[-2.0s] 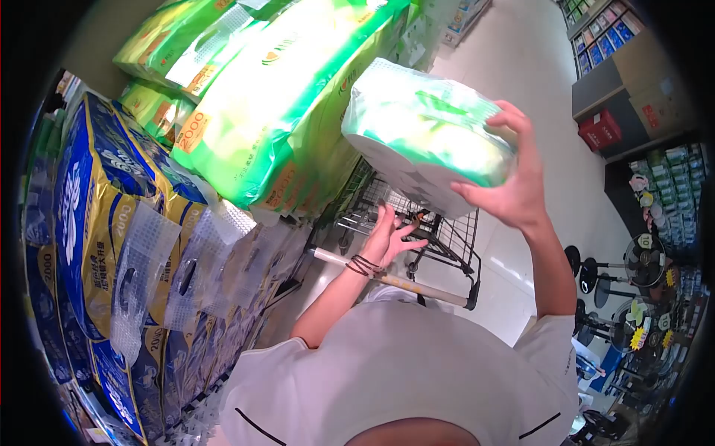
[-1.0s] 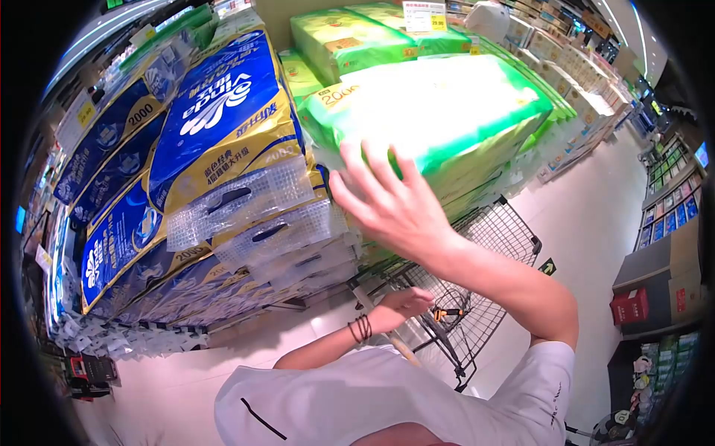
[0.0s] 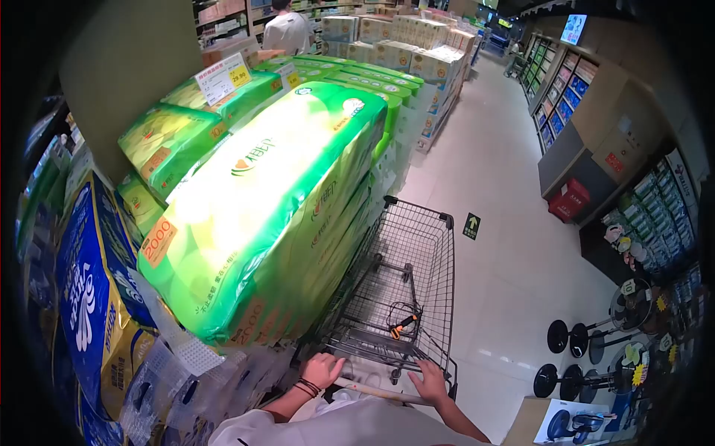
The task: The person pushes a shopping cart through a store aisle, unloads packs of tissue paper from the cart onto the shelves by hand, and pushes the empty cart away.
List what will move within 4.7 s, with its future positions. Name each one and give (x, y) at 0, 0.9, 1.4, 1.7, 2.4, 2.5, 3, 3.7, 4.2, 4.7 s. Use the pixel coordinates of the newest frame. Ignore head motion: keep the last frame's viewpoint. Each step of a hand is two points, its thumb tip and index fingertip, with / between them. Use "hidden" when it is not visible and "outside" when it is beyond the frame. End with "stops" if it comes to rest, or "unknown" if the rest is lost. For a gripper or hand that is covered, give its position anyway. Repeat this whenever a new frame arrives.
wire shopping cart: (397, 290) (446, 229) (473, 191) (472, 183) (458, 155) (455, 149) (445, 135) (431, 104) (405, 106) (374, 102)
left hand: (342, 362)/(335, 362) (409, 283)/(396, 286) (427, 250)/(418, 244) (435, 239)/(429, 237) (472, 212)/(464, 213) (476, 201)/(467, 203) (476, 180)/(467, 183) (437, 126)/(433, 131) (422, 133)/(414, 135) (403, 123)/(399, 127)
right hand: (411, 374)/(417, 363) (467, 300)/(467, 315) (478, 258)/(486, 261) (486, 250)/(488, 250) (507, 207)/(506, 207) (507, 200)/(506, 199) (500, 176)/(499, 174) (469, 121)/(468, 121) (435, 121)/(434, 124) (404, 116)/(401, 120)

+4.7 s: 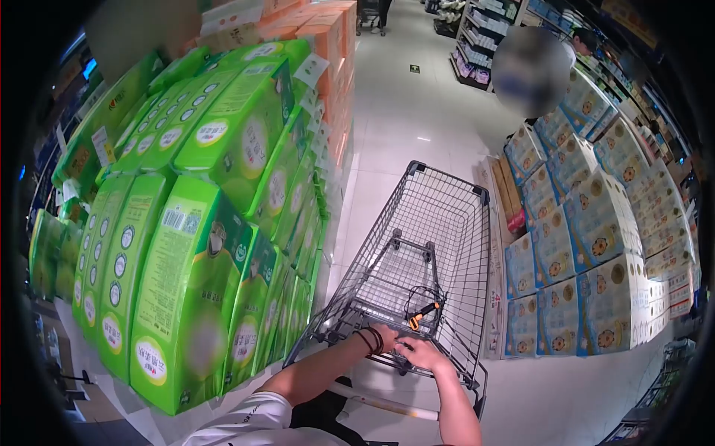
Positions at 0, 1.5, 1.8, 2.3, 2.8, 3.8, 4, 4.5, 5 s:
wire shopping cart: (416, 262) (419, 149) (425, 134) (432, 107) (437, 93) (411, 64) (401, 60) (375, 53) (355, 44)
left hand: (396, 344)/(391, 338) (425, 208)/(420, 211) (427, 189)/(420, 193) (429, 149)/(424, 152) (431, 125)/(426, 129) (420, 87)/(418, 91) (414, 82)/(412, 87) (394, 71)/(392, 74) (375, 56)/(373, 60)
right hand: (397, 346)/(400, 340) (430, 200)/(427, 208) (432, 177)/(432, 187) (432, 137)/(432, 148) (434, 112)/(435, 123) (424, 79)/(424, 85) (416, 73)/(418, 81) (394, 63)/(398, 70) (374, 49)/(379, 55)

